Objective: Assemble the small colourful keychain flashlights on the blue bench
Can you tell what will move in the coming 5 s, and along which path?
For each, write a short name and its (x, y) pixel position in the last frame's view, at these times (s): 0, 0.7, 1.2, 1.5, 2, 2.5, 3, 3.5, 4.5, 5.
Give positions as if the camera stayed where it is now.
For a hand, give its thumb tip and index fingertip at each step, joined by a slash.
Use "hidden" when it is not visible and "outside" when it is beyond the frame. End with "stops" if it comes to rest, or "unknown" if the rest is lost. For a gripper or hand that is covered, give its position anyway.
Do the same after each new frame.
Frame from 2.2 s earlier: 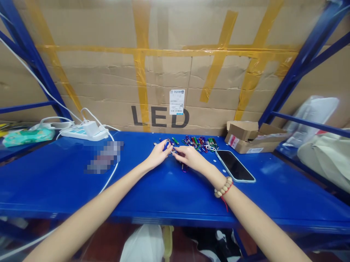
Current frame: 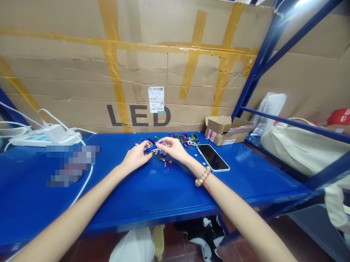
blue keychain flashlight: (151, 149) (191, 137) hidden hidden hidden hidden hidden hidden hidden hidden
purple keychain flashlight: hidden hidden hidden hidden (144, 142) (142, 142) (138, 142) (143, 146) (135, 143) (145, 146)
left hand: (151, 153)/(150, 150) (152, 146)/(147, 148) (147, 144)/(143, 147) (145, 141)/(141, 144) (143, 140)/(140, 142) (142, 140)/(138, 143) (141, 140)/(139, 142) (148, 145)/(144, 145) (138, 136)/(139, 139) (151, 144)/(150, 149)
right hand: (156, 145)/(156, 144) (190, 136)/(189, 134) (179, 137)/(176, 136) (174, 136)/(172, 137) (172, 136)/(175, 133) (165, 140)/(164, 140) (162, 148)/(160, 147) (161, 156)/(158, 153) (158, 151)/(157, 147) (157, 155)/(156, 153)

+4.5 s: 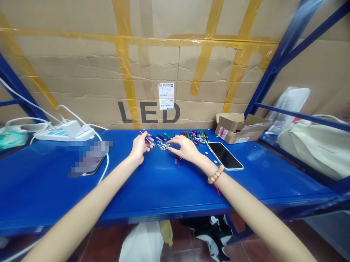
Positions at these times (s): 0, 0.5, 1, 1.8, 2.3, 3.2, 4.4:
purple keychain flashlight: (146, 139) (156, 142) (157, 145) (160, 150) (159, 148) (158, 149) (157, 145)
left hand: (149, 132)/(150, 135) (162, 141)/(161, 146) (165, 142)/(162, 149) (166, 149)/(158, 157) (164, 150)/(163, 156) (161, 153)/(163, 156) (162, 144)/(155, 152)
right hand: (168, 147)/(167, 144) (168, 152)/(166, 150) (166, 152)/(163, 148) (169, 151)/(170, 151) (164, 147)/(160, 148) (162, 151)/(160, 151) (167, 145)/(169, 145)

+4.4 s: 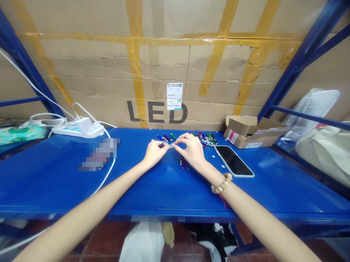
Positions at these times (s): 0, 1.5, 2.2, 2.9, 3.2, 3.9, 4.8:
purple keychain flashlight: (162, 145) (160, 142) (164, 147) (160, 142) (159, 142) (165, 149) (168, 156)
small flashlight end cap: hidden hidden hidden (184, 155) (182, 154) (166, 146) (170, 155)
left hand: (168, 144)/(160, 152) (167, 142)/(161, 148) (170, 149)/(167, 154) (168, 142)/(162, 148) (166, 141)/(160, 147) (170, 149)/(167, 156) (168, 158)/(169, 163)
right hand: (173, 145)/(174, 146) (176, 150)/(175, 145) (173, 145)/(172, 145) (180, 137)/(179, 136) (182, 155)/(183, 154) (169, 147)/(167, 147) (171, 155)/(176, 163)

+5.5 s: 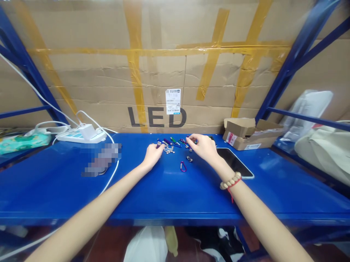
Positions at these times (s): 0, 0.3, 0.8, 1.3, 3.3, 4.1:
purple keychain flashlight: (159, 145) (144, 136) (151, 139) (161, 145) hidden (164, 149)
purple carabiner clip: (183, 167) (183, 167) (181, 162) (172, 149) (171, 145) (174, 154)
left hand: (164, 145)/(160, 152) (154, 135)/(146, 142) (160, 138)/(151, 146) (174, 142)/(171, 151) unknown
right hand: (187, 138)/(188, 143) (178, 161)/(180, 155) (176, 165)/(179, 163) (173, 150)/(171, 150) (173, 148)/(168, 146) (173, 156)/(178, 162)

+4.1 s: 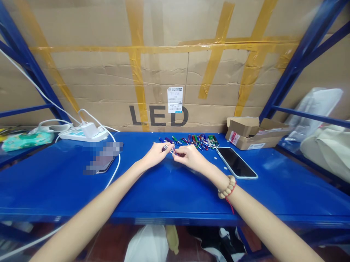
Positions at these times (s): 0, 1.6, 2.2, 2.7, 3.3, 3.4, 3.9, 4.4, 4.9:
purple keychain flashlight: (165, 148) (164, 146) (165, 150) (184, 144) (204, 138) hidden hidden hidden hidden
dark metallic flashlight barrel: hidden hidden hidden (163, 142) (163, 138) (165, 138) (165, 145) (165, 149) (167, 149)
left hand: (174, 145)/(169, 154) (163, 146)/(162, 148) (162, 148)/(166, 146) (157, 145)/(160, 142) (162, 140)/(163, 139) (164, 139)/(165, 137) (164, 146)/(167, 147) (172, 149)/(167, 153) (172, 149)/(173, 152)
right hand: (174, 155)/(180, 161) (168, 151)/(173, 158) (173, 148)/(170, 148) unknown

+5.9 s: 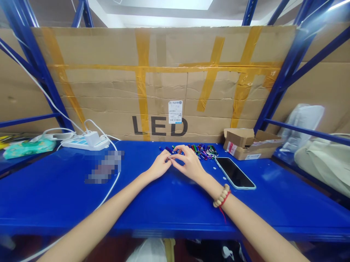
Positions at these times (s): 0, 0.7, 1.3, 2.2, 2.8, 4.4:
dark metallic flashlight barrel: (167, 159) (164, 151) (165, 152) (170, 164) (168, 162) (160, 153)
left hand: (171, 159)/(173, 162) (169, 147)/(170, 152) (169, 150)/(173, 153) (175, 163)/(168, 169) (170, 162)/(166, 170) (163, 147)/(167, 155)
right hand: (172, 159)/(170, 159) (173, 165)/(172, 162) (177, 164)/(175, 163) (179, 162)/(180, 163) (173, 163)/(171, 162) (175, 167)/(175, 168)

